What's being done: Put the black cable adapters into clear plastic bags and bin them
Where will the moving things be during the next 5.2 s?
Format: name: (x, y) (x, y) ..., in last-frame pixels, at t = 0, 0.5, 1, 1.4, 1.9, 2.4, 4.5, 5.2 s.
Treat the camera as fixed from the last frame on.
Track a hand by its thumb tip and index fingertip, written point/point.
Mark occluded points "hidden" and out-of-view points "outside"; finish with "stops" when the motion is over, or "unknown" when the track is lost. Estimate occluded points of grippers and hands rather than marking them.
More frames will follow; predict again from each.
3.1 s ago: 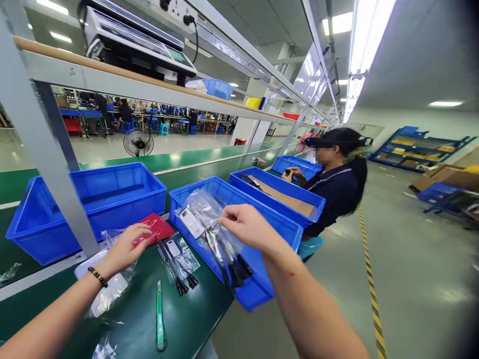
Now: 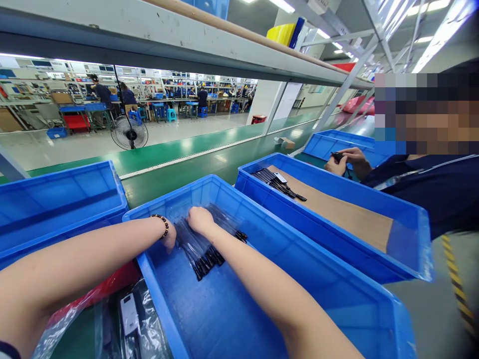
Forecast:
small bunch of bagged black cable adapters: (135, 325) (135, 325) (135, 325) (135, 325) (137, 338) (139, 350) (187, 239) (173, 245)
left hand: (167, 256)/(165, 248) (170, 256)/(168, 246) (182, 245)/(177, 241) (165, 224)/(167, 225) unknown
right hand: (188, 219)/(191, 218) (190, 229)/(187, 226) (194, 197)/(193, 194) (197, 232)/(196, 224) (225, 250)/(222, 248) (233, 246)/(229, 244) (240, 234)/(240, 234) (238, 238)/(239, 237)

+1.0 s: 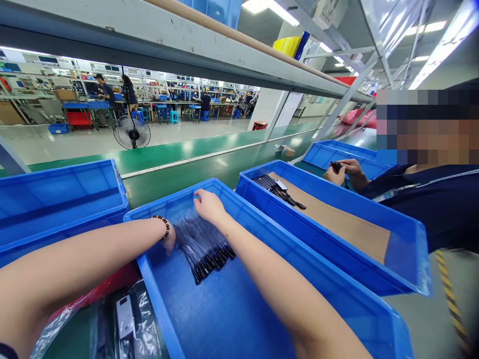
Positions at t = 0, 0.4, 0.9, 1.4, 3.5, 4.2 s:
small bunch of bagged black cable adapters: (132, 327) (132, 327) (132, 341) (131, 354) (188, 242) (173, 246)
left hand: (181, 246)/(176, 242) (167, 224)/(169, 225) unknown
right hand: (196, 199)/(195, 195) (201, 234)/(199, 226) (226, 253)/(223, 251) (234, 249)/(230, 248) (241, 238)/(241, 238) (240, 242)/(240, 241)

